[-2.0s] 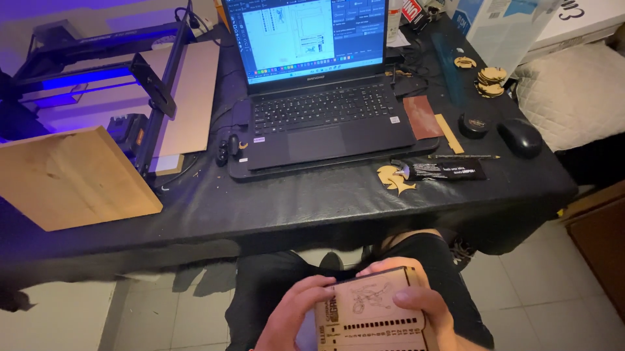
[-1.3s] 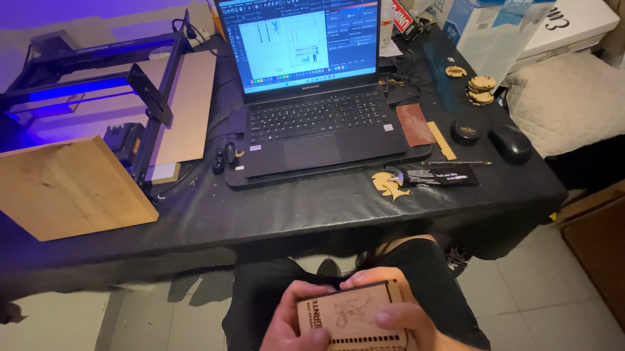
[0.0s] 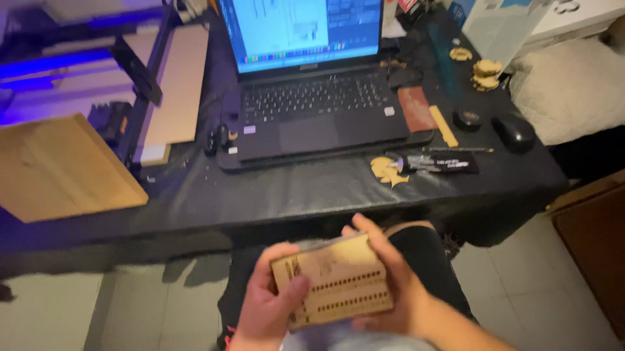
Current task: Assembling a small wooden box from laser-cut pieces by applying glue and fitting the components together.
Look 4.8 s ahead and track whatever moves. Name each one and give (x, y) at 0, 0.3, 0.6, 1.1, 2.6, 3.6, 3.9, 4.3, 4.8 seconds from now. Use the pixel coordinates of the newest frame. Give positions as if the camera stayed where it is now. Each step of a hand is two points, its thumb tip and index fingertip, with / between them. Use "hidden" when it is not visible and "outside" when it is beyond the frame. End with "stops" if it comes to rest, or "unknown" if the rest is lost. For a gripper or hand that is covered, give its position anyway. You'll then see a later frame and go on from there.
engraved wooden box with hinged lid: (332, 282) (336, 276) (336, 285) (341, 292) (331, 321) (338, 337) (341, 336) (332, 338) (333, 338)
left hand: (303, 279)/(297, 255) (314, 282)/(309, 253) outside/(295, 238) outside/(307, 245) (307, 326)/(309, 270) (292, 314)/(305, 304) (285, 306)/(313, 297) (300, 319)/(300, 305) (289, 305)/(305, 300)
right hand: (361, 329)/(368, 240) (357, 299)/(348, 253) (349, 320)/(333, 278) (355, 326)/(341, 287) outside/(343, 301) outside/(347, 318) outside/(350, 315) outside/(341, 317) outside/(342, 318)

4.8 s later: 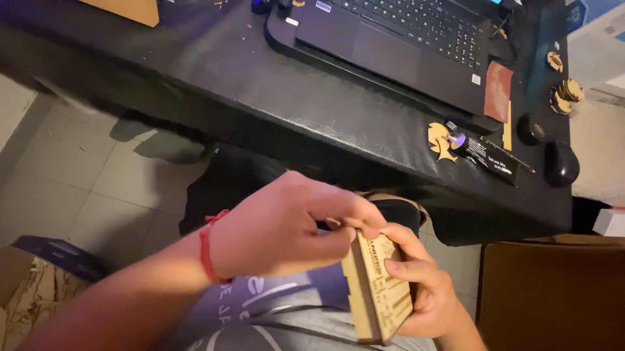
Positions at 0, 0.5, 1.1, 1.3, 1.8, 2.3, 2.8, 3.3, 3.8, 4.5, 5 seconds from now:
engraved wooden box with hinged lid: (378, 285) (344, 242) (317, 239) (296, 251) (305, 270) (304, 272) (304, 273) (308, 274) (305, 276) stops
piece of reddish sandpaper: (498, 92) (498, 92) (498, 92) (508, 87) (409, 246) (375, 262) (363, 249) (363, 230) (362, 240) (427, 222) (392, 216)
left hand: (352, 234)/(375, 238) (340, 263)/(348, 205) (315, 239)/(328, 214) (304, 246)/(323, 228) (314, 268)/(324, 249) (320, 273)/(325, 252) (320, 273)/(327, 251) (324, 278)/(321, 259) (320, 279)/(316, 259) (329, 280)/(315, 259) (330, 282)/(314, 260)
right hand: (376, 319)/(388, 267) (400, 301)/(359, 257) (492, 90)/(511, 84) (504, 92)/(531, 75) (409, 240)/(453, 272) (370, 271)/(359, 248) (367, 258)/(365, 252) (360, 239)/(361, 229) (364, 253)/(358, 242) (391, 269)/(382, 277) (361, 253)/(359, 260)

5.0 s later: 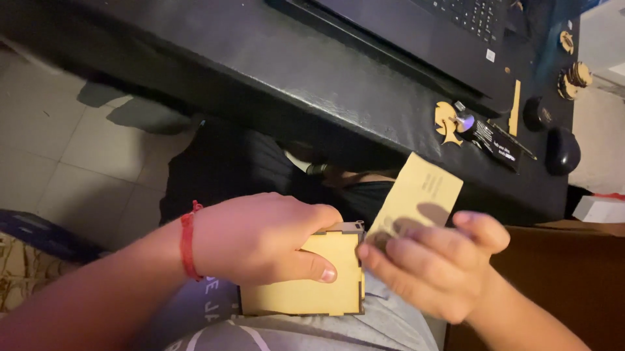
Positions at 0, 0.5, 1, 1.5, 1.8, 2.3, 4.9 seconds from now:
engraved wooden box with hinged lid: (303, 272) (306, 275) (306, 273) (309, 273) (310, 270) (309, 266) (349, 203)
piece of reddish sandpaper: (414, 207) (420, 237) (382, 259) (396, 261) (385, 243) (431, 270) (538, 79)
left hand: (332, 275)/(313, 249) (329, 279)/(321, 252) (326, 278)/(317, 252) (328, 277)/(312, 254) (326, 276)/(312, 251) (321, 272)/(324, 243) (336, 240)/(326, 204)
right hand: (369, 245)/(368, 253) (411, 235)/(411, 217) (382, 262)/(369, 239) (392, 295)/(376, 286) (378, 252)/(371, 241) (431, 314)/(414, 306) unknown

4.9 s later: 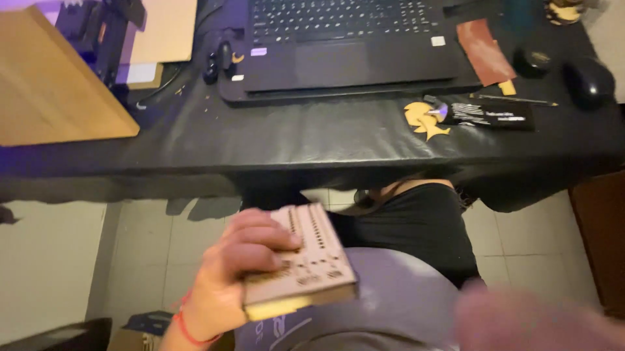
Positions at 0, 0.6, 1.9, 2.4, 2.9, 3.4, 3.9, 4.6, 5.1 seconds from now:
engraved wooden box with hinged lid: (298, 261) (365, 234) (386, 195) (400, 175) (420, 191) (393, 215) (391, 190) (392, 196) (386, 207)
left hand: (292, 296)/(280, 269) (339, 256)/(350, 258) (372, 157)/(367, 97) (385, 225)/(350, 136) (413, 261)/(411, 202) (412, 177)/(405, 147) (348, 99)/(355, 131) (310, 128)/(380, 110) (327, 172)/(407, 213)

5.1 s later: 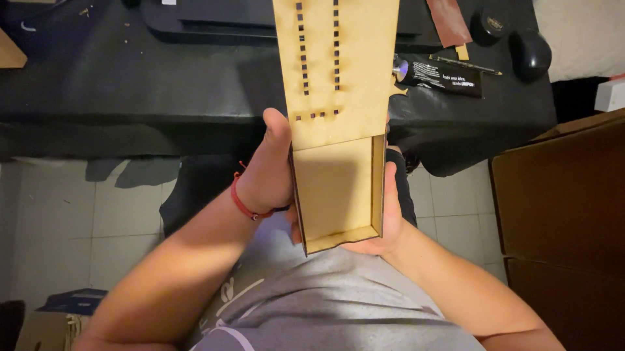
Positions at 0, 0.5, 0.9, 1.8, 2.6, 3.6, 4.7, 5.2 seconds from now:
engraved wooden box with hinged lid: (339, 166) (299, 133) (302, 140) (308, 173) (292, 147) (320, 167) (327, 165) (296, 169)
left hand: (275, 120)/(361, 171) (219, 72)/(289, 42) (194, 104)/(282, 60) (190, 181)/(280, 77) (228, 122)/(217, 84) (249, 172)/(258, 128) (299, 219)/(297, 149) (258, 159)/(265, 127)
right hand: (385, 157)/(311, 155) (397, 193)/(387, 149) (314, 231)/(388, 132) (346, 248)/(409, 150) (329, 229)/(390, 135) (329, 228)/(382, 145) (328, 227)/(383, 142) (324, 239)/(368, 130)

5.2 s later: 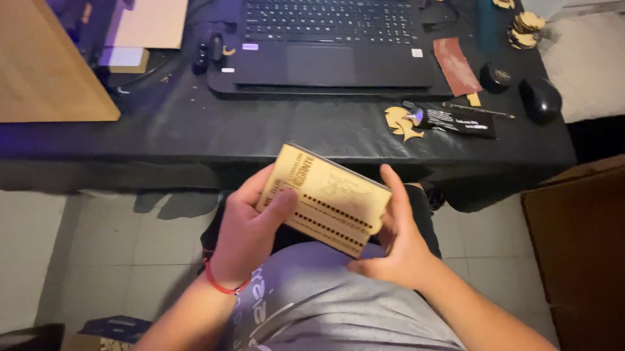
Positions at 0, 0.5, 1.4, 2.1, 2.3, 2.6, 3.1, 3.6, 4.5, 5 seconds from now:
engraved wooden box with hinged lid: (325, 201) (337, 194) (363, 174) (369, 178) (368, 180) (370, 180) (371, 210) (379, 223) (356, 230) (360, 229)
left hand: (296, 192)/(301, 166) (310, 206)/(290, 158) (333, 223)/(321, 172) (320, 213)/(327, 170) (319, 212)/(324, 173) (321, 214)/(324, 175) (313, 211)/(321, 183) (320, 205)/(326, 182) (309, 219)/(328, 207) (322, 234)/(337, 213)
right hand: (349, 264)/(387, 169) (375, 210)/(381, 171) (368, 211)/(364, 179) (362, 216)/(367, 175) (359, 219)/(364, 177) (360, 220)/(369, 178) (367, 226)/(383, 204) (366, 223)/(387, 210) (371, 229)/(377, 208) (366, 227)/(374, 206)

